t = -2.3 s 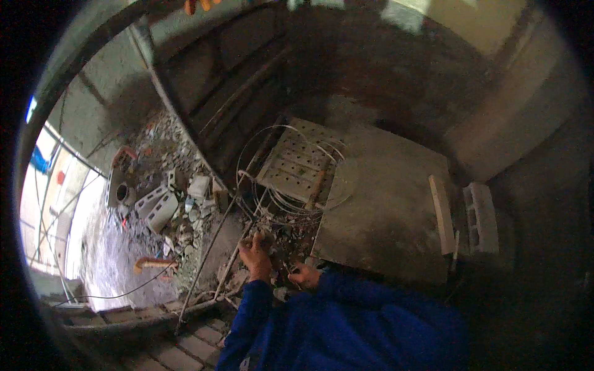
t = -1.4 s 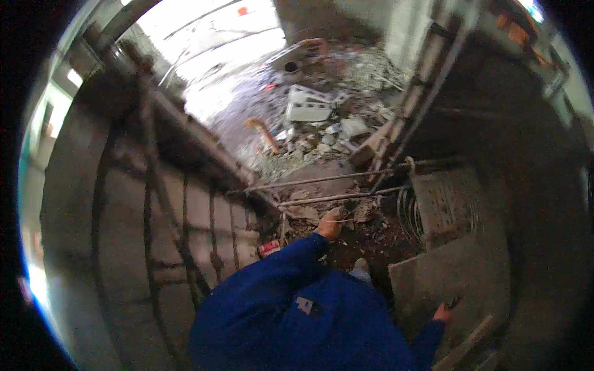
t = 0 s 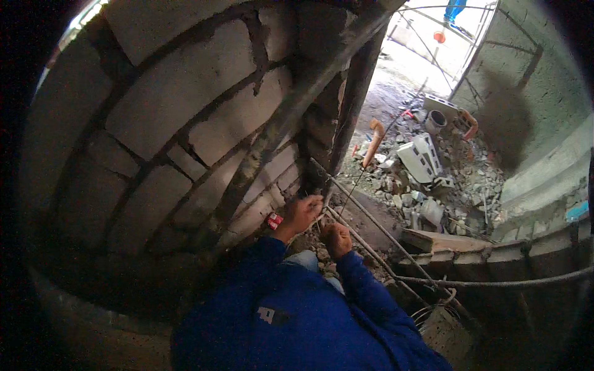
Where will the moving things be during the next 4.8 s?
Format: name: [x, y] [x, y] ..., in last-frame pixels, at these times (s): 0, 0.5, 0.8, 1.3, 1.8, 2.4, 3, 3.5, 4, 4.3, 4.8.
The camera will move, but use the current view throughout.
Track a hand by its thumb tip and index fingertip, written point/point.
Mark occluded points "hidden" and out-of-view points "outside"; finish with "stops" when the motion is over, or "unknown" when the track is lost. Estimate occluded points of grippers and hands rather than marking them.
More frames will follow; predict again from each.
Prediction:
thin metal tie wire: [347, 199] [319, 219] [293, 166] [307, 187] [312, 194] hidden hidden hidden hidden [317, 177] [333, 166]
small dark pliers: [324, 227] [313, 225] [311, 230] [339, 252] [348, 255] [373, 192] hidden hidden hidden hidden hidden
left hand: [321, 213]/[322, 205] [313, 202]/[318, 194] [292, 185]/[295, 178] [294, 164]/[294, 172] [305, 174]/[307, 180] [303, 174]/[301, 175] [317, 184]/[316, 179] [320, 180]/[316, 176] [323, 180]/[318, 176] [311, 168]/[306, 161] [341, 141]/[332, 127]
right hand: [335, 228]/[324, 238] [311, 226]/[308, 225] [311, 241]/[309, 229] [340, 253]/[340, 248] [349, 259]/[350, 253] [372, 189]/[367, 190] [337, 169]/[340, 162] [340, 165]/[343, 160] [344, 152]/[344, 148] [352, 143]/[351, 140] [349, 141]/[349, 139]

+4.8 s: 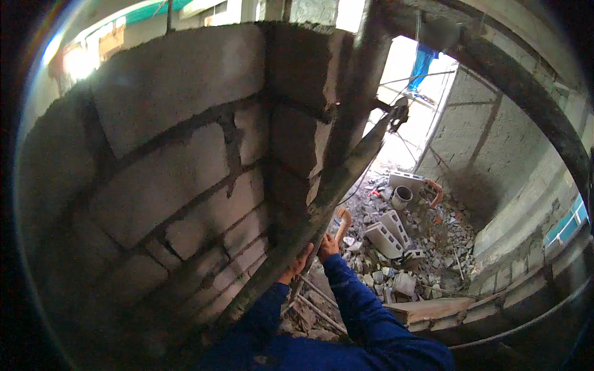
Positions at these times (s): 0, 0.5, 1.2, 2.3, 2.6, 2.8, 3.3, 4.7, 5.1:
thin metal tie wire: [303, 263] [318, 253] hidden [306, 244] [304, 245] [304, 244] [306, 244] [289, 259] [276, 268]
left hand: [309, 244]/[301, 229] [307, 239]/[300, 229] [304, 250]/[301, 230] [302, 250]/[295, 245] [296, 243]/[293, 242] [303, 252]/[299, 247] [304, 250]/[297, 249] [278, 258]/[272, 260] [246, 263]/[245, 267]
right hand: [318, 235]/[317, 233] [326, 234]/[322, 239] [324, 234]/[321, 242] [320, 237]/[316, 233] [324, 230]/[319, 227] [324, 228]/[319, 226] [325, 228]/[320, 225] [320, 229]/[316, 226] [328, 287]/[327, 287]

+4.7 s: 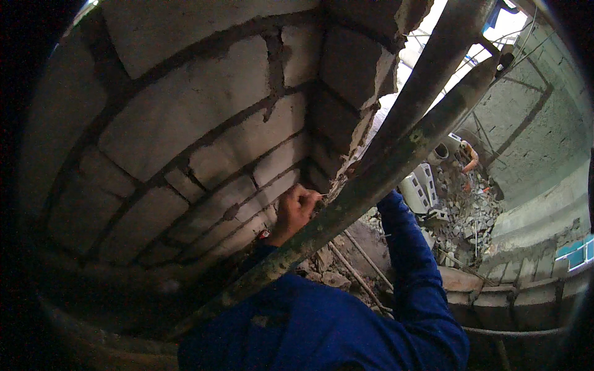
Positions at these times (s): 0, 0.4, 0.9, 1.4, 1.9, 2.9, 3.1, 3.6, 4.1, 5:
thin metal tie wire: [325, 197] [308, 205] [289, 213] hidden hidden hidden hidden hidden hidden hidden
left hand: [315, 194]/[308, 196] [278, 196]/[276, 201] [280, 208]/[276, 211] [290, 190]/[294, 194] [310, 183]/[312, 187] [315, 191]/[315, 193] [314, 195]/[314, 197] [313, 201]/[313, 201] [313, 192]/[313, 193] [330, 180]/[332, 182]
right hand: [361, 169]/[356, 165] [359, 233]/[358, 232] [295, 226]/[293, 213] [309, 208]/[307, 200] [308, 204]/[311, 200] [309, 208]/[310, 198] [312, 210]/[314, 208] [309, 221]/[310, 217] [293, 187]/[293, 182] [388, 201]/[382, 202]

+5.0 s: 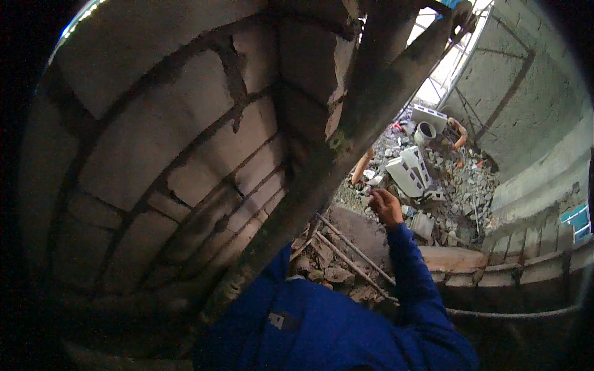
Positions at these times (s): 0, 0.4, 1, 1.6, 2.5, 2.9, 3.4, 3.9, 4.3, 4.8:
thin metal tie wire: hidden [325, 183] [323, 191] [322, 186] [320, 198] [313, 191] [314, 178] [323, 177] [325, 185] hidden
left hand: [313, 179]/[316, 181] [323, 186]/[325, 185] [318, 193]/[319, 191] [319, 190]/[317, 189] [318, 198]/[323, 192] [315, 196]/[319, 190] [311, 188]/[313, 183] [320, 178]/[321, 174] [327, 187]/[324, 180] [326, 186]/[326, 183]
right hand: [374, 193]/[369, 195] [335, 170]/[335, 167] [334, 170]/[332, 163] [346, 168]/[344, 161] [333, 209]/[326, 202] [316, 199]/[317, 191] [290, 161]/[294, 156] [322, 231]/[313, 224] [360, 190]/[360, 193] [356, 178]/[351, 172]

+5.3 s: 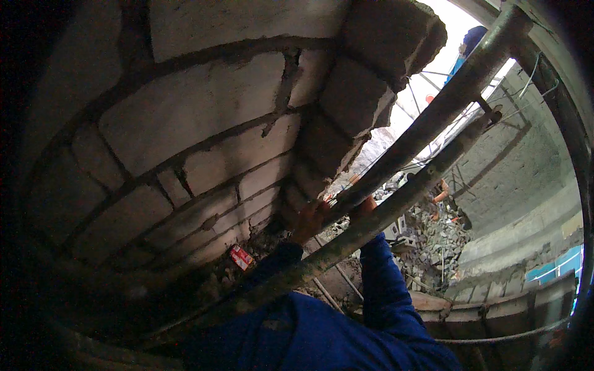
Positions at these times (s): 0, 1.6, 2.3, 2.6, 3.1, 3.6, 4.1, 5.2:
left hand: [327, 208]/[326, 207] [312, 207]/[311, 201] [328, 206]/[325, 193] [324, 209]/[322, 196] [325, 204]/[325, 193] [324, 204]/[323, 196] [329, 208]/[328, 192] [325, 199]/[329, 191]
right hand: [360, 192]/[353, 187] [312, 196]/[316, 186] [373, 235]/[371, 235] [381, 247]/[378, 248] [380, 257]/[378, 257] [384, 269]/[381, 271] [371, 254]/[367, 255] [372, 248]/[369, 245]

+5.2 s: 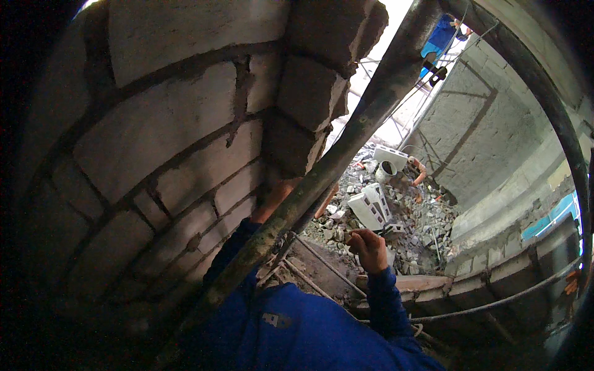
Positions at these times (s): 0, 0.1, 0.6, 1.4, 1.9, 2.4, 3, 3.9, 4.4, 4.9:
left hand: [299, 198]/[302, 190] [298, 197]/[302, 188] [303, 198]/[306, 195] [294, 213]/[293, 201] [287, 205]/[282, 200] [301, 214]/[296, 201] [262, 217]/[260, 207] [285, 228]/[283, 219] [282, 224]/[284, 220] [266, 198]/[268, 201]
right hand: [354, 235]/[351, 234] [350, 233]/[346, 232] [316, 213]/[314, 200] [293, 234]/[292, 210] [329, 222]/[329, 205] [351, 236]/[350, 227] [342, 268]/[342, 264] [343, 215]/[352, 215] [319, 204]/[320, 198] [338, 199]/[341, 196]

